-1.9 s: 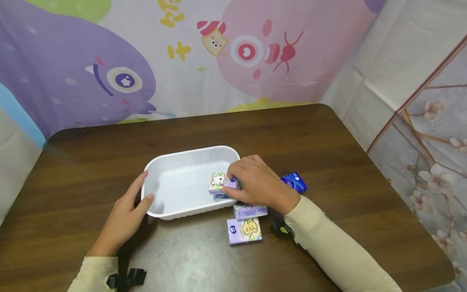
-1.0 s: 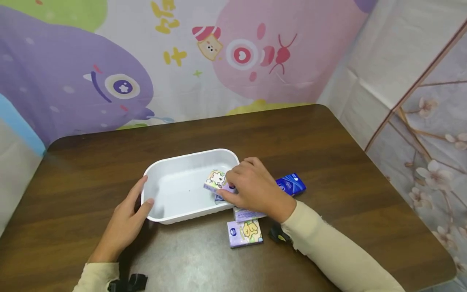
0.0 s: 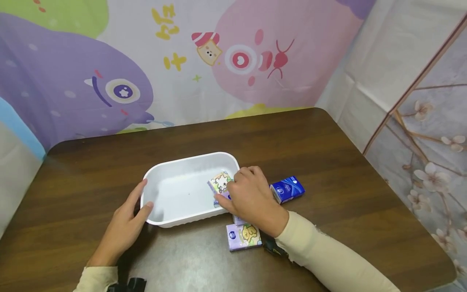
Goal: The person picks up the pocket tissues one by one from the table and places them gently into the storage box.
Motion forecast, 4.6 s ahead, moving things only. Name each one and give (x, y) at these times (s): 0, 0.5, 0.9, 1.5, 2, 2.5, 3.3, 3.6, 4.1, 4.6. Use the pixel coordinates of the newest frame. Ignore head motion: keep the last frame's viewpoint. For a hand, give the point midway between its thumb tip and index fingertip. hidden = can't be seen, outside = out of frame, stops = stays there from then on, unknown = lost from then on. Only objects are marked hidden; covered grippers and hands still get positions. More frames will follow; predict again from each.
right hand: (225, 193) (225, 192) (225, 193) (224, 191) (223, 190) (224, 190) (227, 185) (230, 184) (236, 182) (242, 181)

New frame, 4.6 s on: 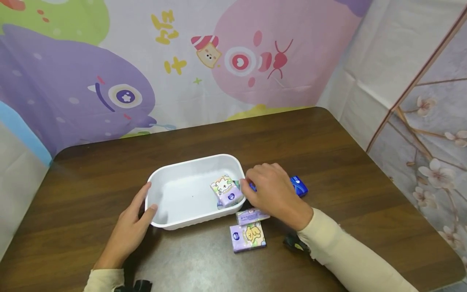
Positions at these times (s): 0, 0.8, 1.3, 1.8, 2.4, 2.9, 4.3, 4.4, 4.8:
right hand: (244, 182) (253, 178) (252, 182) (250, 186) (250, 190) (250, 191) (251, 190) stops

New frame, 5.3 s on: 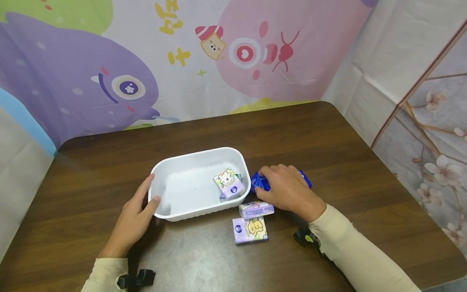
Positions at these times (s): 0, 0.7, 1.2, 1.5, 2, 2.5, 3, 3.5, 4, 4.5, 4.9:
dark blue tissue pack: (263, 182) (263, 180) (262, 179) (262, 179) (262, 177) (262, 176) (262, 175) (262, 173) (262, 169) (260, 168) (251, 169)
right hand: (255, 180) (256, 178) (256, 177) (257, 176) (258, 174) (258, 173) (259, 172) (259, 170) (257, 163) (255, 162) (246, 164)

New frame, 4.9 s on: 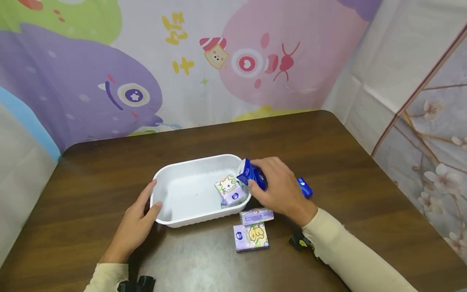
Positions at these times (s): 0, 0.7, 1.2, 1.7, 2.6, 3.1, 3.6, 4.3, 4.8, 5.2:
dark blue tissue pack: (252, 175) (225, 178) (209, 186) (201, 195) (203, 200) (206, 202) (206, 203) stops
right hand: (248, 170) (220, 175) (205, 183) (198, 194) (200, 199) (204, 199) (205, 202) (207, 202) (208, 201) (209, 198)

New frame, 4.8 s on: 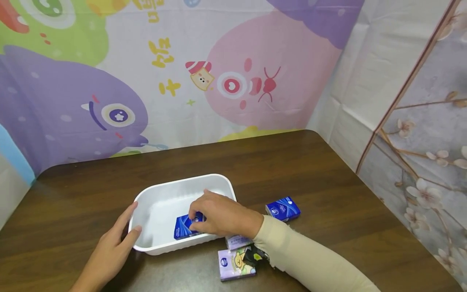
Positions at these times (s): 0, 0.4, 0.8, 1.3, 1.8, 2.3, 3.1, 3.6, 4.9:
right hand: (191, 221) (193, 218) (194, 219) (194, 219) (194, 218) (196, 213) (228, 187) (241, 186) (248, 186)

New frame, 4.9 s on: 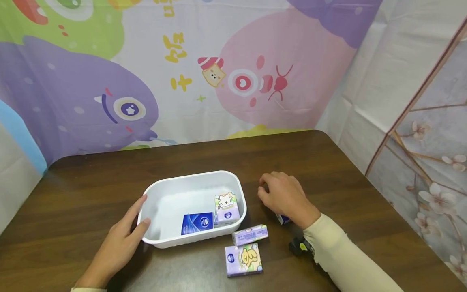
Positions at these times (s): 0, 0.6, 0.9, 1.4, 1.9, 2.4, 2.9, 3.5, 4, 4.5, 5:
dark blue tissue pack: (285, 217) (285, 217) (285, 217) (285, 217) (285, 217) (278, 208) (276, 208) (273, 205) (271, 203) (267, 201) (266, 197)
right hand: (257, 184) (264, 189) (267, 191) (269, 196) (270, 197) (261, 195) (264, 195) (263, 192) (261, 189) (259, 188) (258, 184)

